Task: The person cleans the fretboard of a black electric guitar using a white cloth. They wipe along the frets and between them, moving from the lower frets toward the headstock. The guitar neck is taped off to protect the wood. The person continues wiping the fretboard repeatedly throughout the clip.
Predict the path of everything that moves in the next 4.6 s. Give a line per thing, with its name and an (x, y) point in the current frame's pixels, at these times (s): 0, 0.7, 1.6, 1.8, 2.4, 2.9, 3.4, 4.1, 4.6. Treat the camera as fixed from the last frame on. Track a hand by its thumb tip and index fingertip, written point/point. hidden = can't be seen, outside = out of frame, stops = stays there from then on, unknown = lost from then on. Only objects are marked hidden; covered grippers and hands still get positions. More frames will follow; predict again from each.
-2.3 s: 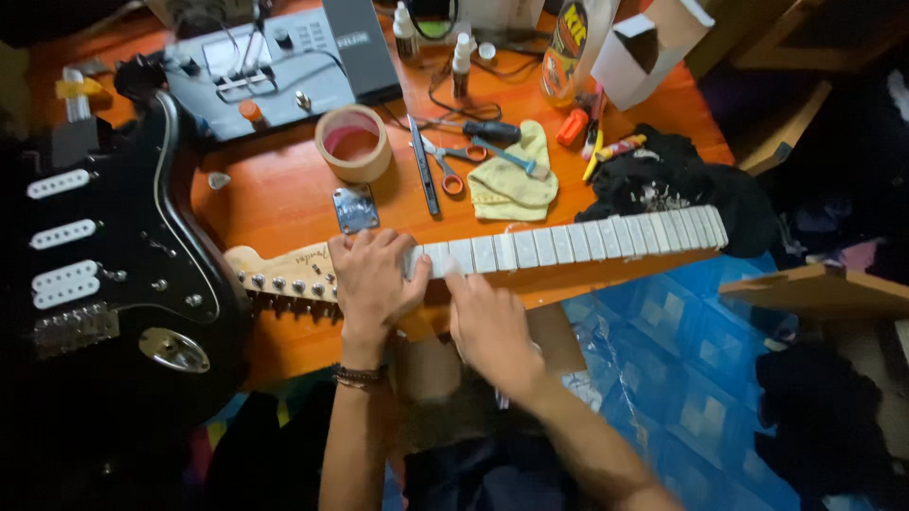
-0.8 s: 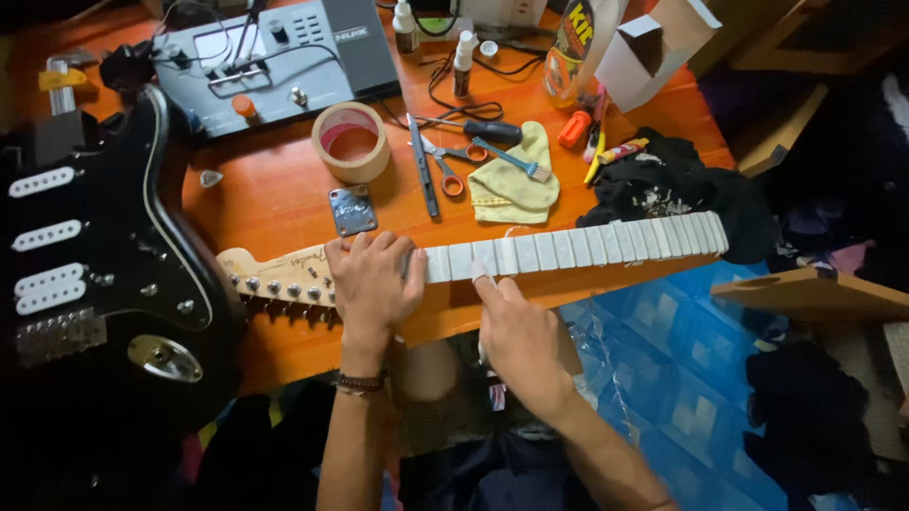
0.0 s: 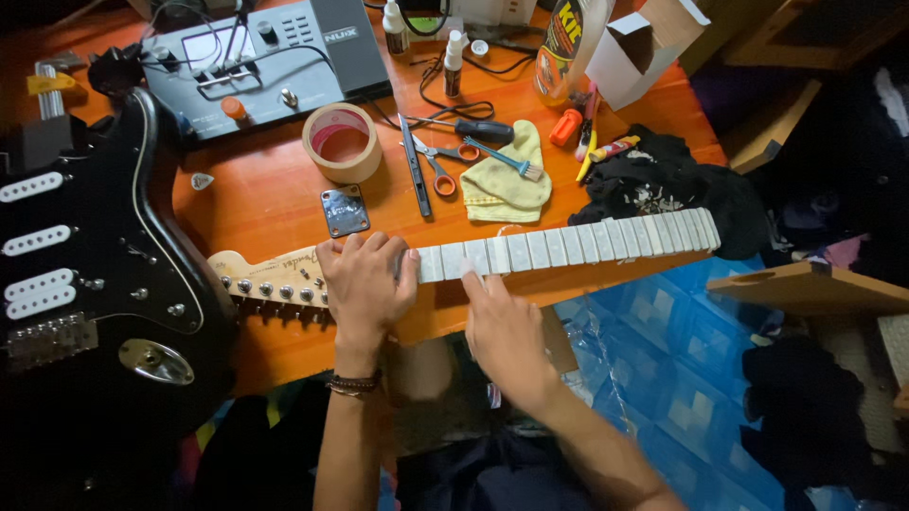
small white cloth: (467, 267) (466, 265) (466, 270) (461, 248) (464, 259) (467, 275) (464, 248) (463, 253) (466, 276)

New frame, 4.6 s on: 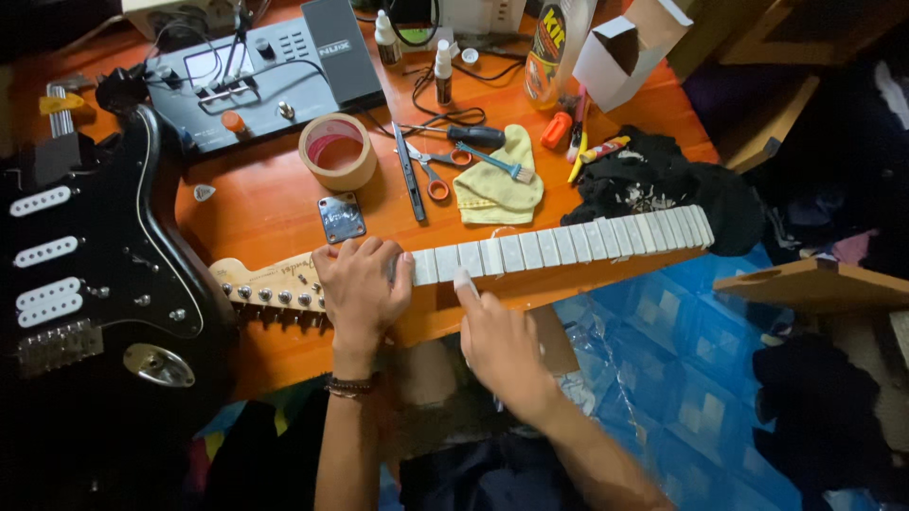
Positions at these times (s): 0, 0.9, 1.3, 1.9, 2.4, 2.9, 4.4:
small white cloth: (460, 278) (462, 271) (478, 270) (482, 270) (479, 248) (482, 272) (482, 264)
right hand: (471, 309)/(459, 287) (472, 299)/(459, 273) (487, 308)/(473, 281) (493, 303)/(481, 277) (489, 289)/(478, 271) (489, 304)/(479, 277) (490, 302)/(481, 275)

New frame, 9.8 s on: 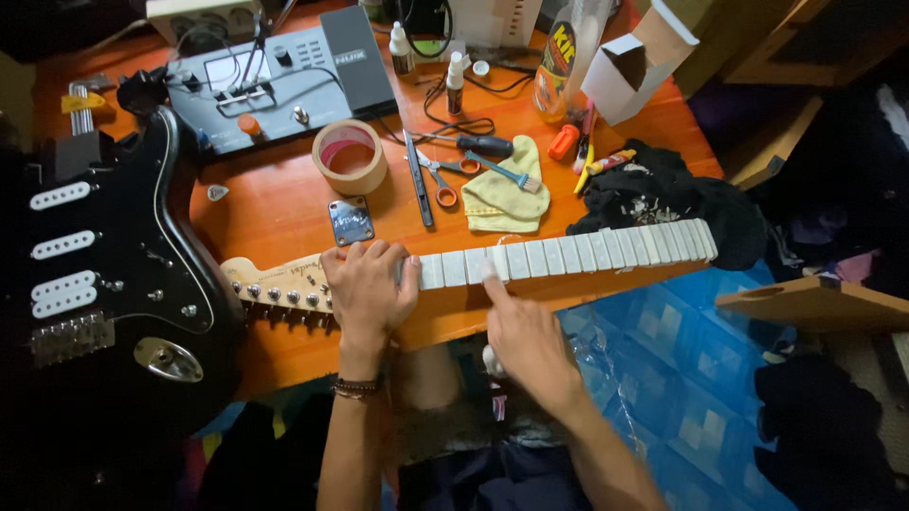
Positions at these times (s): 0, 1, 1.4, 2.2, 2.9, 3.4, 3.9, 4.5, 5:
small white cloth: (487, 271) (489, 269) (488, 260) (467, 276) (467, 280) (467, 282) (467, 280) (467, 265) (482, 279)
right hand: (501, 309)/(482, 279) (502, 308)/(486, 282) (502, 300)/(485, 273) (484, 319)/(464, 286) (482, 318)/(464, 291) (479, 319)/(463, 293) (479, 320)/(464, 293) (479, 312)/(467, 290) (492, 323)/(475, 291)

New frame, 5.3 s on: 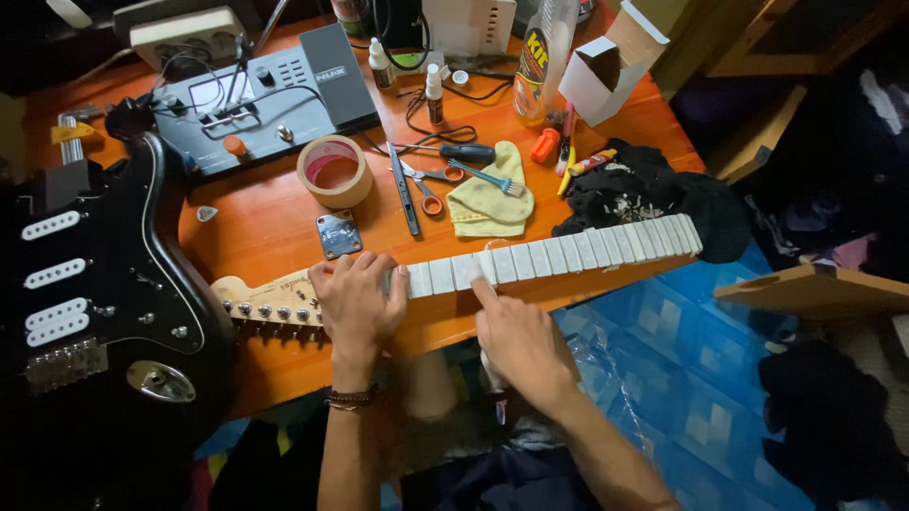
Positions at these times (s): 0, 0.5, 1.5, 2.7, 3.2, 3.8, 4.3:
small white cloth: (476, 273) (478, 281) (497, 270) (493, 260) stops
right hand: (489, 320)/(473, 292) (488, 320)/(471, 292) (507, 313)/(492, 281) (504, 305)/(490, 281) (505, 300)/(494, 271) (497, 276)/(492, 262) (494, 277)/(493, 266)

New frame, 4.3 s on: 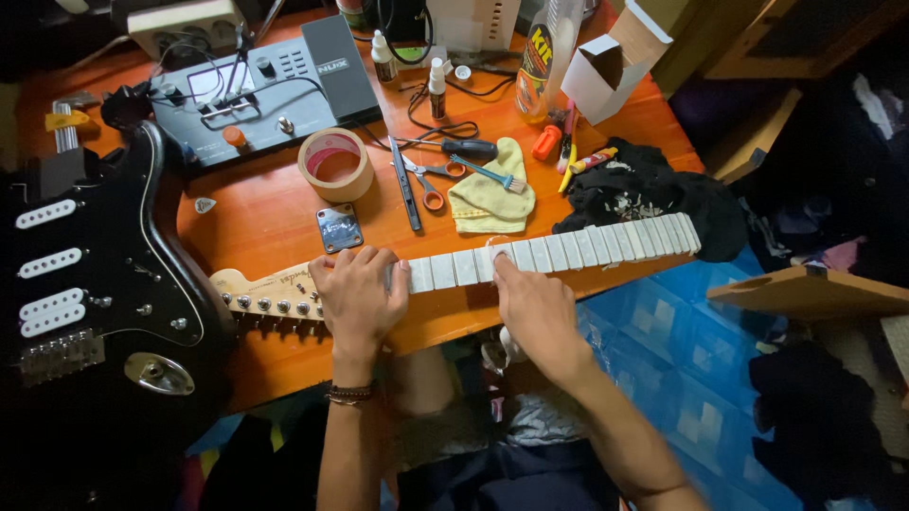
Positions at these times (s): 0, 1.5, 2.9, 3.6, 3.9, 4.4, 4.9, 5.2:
small white cloth: (501, 253) (502, 269) (501, 257) (521, 254) (523, 267) (518, 252) (521, 271) (521, 269)
right hand: (496, 272)/(494, 262) (500, 288)/(498, 284) (498, 288)/(498, 283) (517, 280)/(516, 266) (520, 286)/(515, 275) (519, 278)/(516, 266) (517, 294)/(514, 278) (521, 291)/(515, 280)

